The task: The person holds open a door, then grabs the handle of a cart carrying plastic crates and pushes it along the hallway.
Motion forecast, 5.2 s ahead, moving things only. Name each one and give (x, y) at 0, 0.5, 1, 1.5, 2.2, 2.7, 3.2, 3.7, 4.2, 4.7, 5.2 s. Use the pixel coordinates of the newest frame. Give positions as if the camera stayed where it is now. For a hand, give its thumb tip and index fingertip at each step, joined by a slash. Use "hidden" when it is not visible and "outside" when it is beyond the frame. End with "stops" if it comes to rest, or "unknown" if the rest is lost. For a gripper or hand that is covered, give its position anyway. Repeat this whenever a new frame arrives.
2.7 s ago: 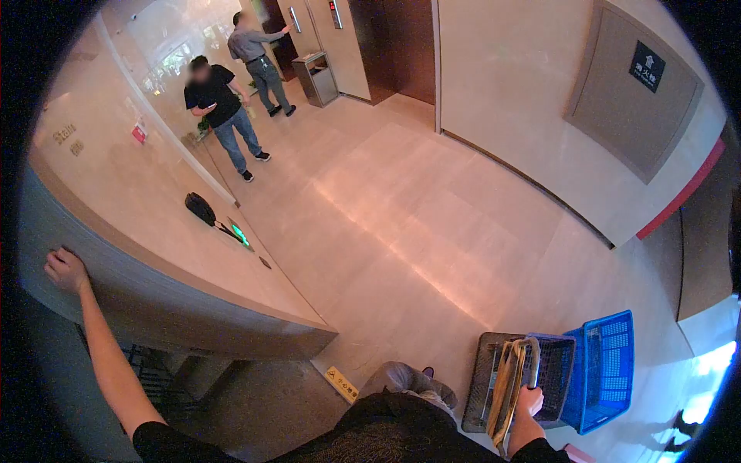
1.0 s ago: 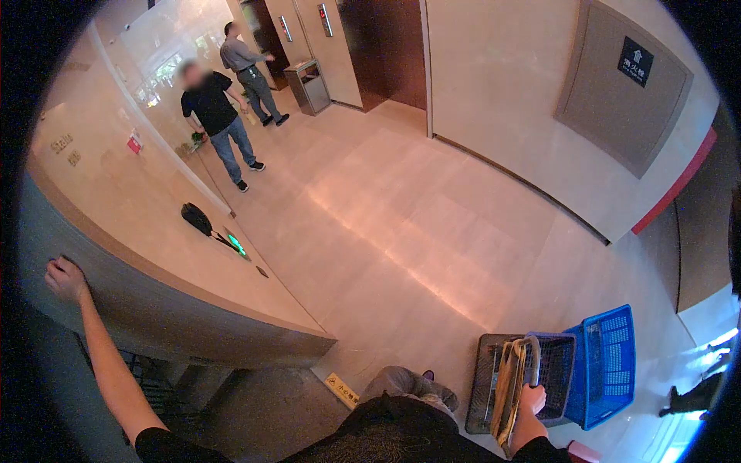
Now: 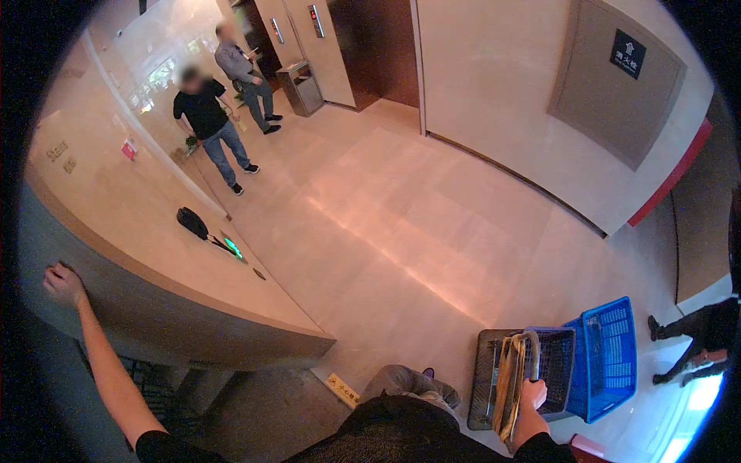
platform cart carrying plastic crates: (552, 370) (548, 375) (537, 371) (528, 368) (544, 374) (549, 377) (545, 374) (546, 379) (542, 372) stops

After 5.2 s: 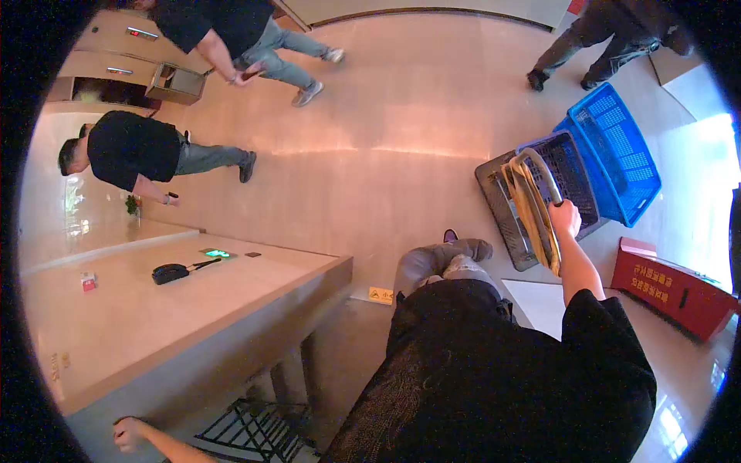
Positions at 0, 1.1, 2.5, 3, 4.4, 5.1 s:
platform cart carrying plastic crates: (559, 188) (594, 191) (544, 134) (558, 133) (561, 166) (554, 169)
left hand: (112, 428)/(116, 431) (416, 273)/(414, 270) (433, 208)/(431, 211) (431, 199)/(429, 204) (416, 204)/(413, 208) (414, 203)/(413, 208)
right hand: (554, 203)/(562, 208) (550, 219)/(555, 217) (543, 195)/(549, 202) (549, 192)/(556, 201) (550, 223)/(559, 227) (543, 217)/(551, 220)

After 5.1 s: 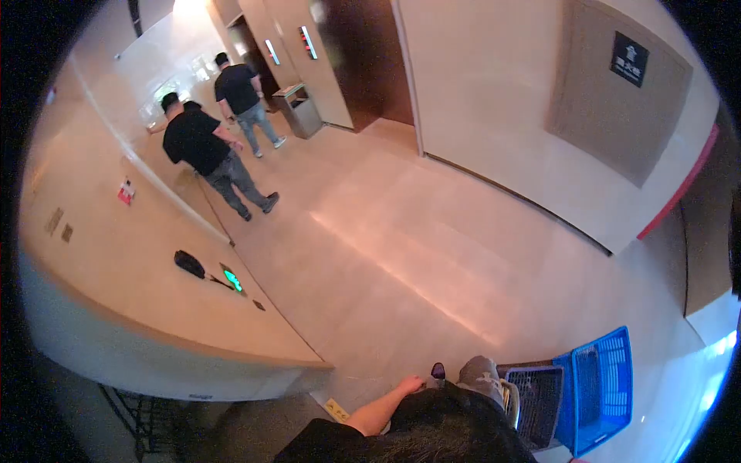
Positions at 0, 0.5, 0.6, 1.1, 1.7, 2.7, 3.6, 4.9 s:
platform cart carrying plastic crates: (542, 402) (541, 400) (541, 401) (543, 402) (544, 405) (548, 416) (556, 413) (550, 410)
left hand: (425, 381)/(422, 382) (428, 381)/(424, 380) (427, 380)/(423, 380) (424, 376)/(420, 376) (422, 377)/(420, 376) (435, 381)/(432, 381) (435, 358)/(434, 361) (426, 379)/(426, 379)
right hand: (512, 432)/(517, 436) (507, 438)/(511, 441) (506, 439)/(509, 443) (506, 440)/(508, 443) (495, 443)/(497, 449) (498, 439)/(498, 441) (506, 439)/(506, 446) (501, 441)/(499, 443)

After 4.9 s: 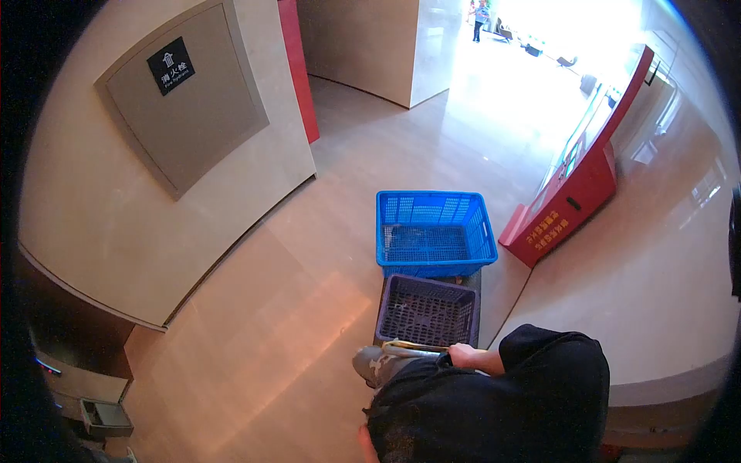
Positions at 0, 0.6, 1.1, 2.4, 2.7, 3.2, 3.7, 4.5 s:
platform cart carrying plastic crates: (430, 304) (428, 306) (421, 300) (381, 283) (380, 285) (377, 287) (373, 301) (374, 303)
left hand: (369, 422)/(370, 420) (373, 422)/(374, 421) (366, 420)/(368, 420) (366, 429)/(368, 428) (356, 420)/(359, 419) (361, 425)/(364, 425) (360, 424)/(362, 424) (364, 435)/(370, 436)
right hand: (451, 360)/(453, 360) (442, 364)/(445, 360) (435, 362)/(437, 362) (359, 330)/(365, 331) stops

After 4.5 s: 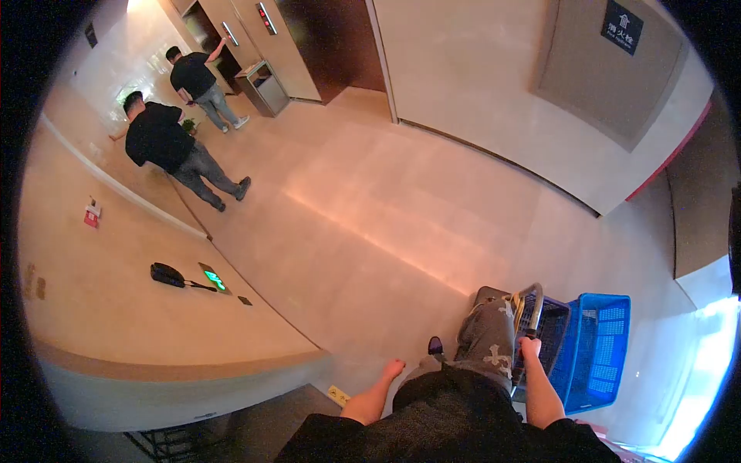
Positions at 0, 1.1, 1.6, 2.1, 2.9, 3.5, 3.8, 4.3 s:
right hand: (522, 339)/(523, 344) (522, 344)/(523, 348) (519, 347)/(520, 349) (519, 349)/(521, 352) (519, 351)/(522, 354) (519, 353)/(522, 354) (519, 354)/(521, 356) (522, 330)/(528, 334)

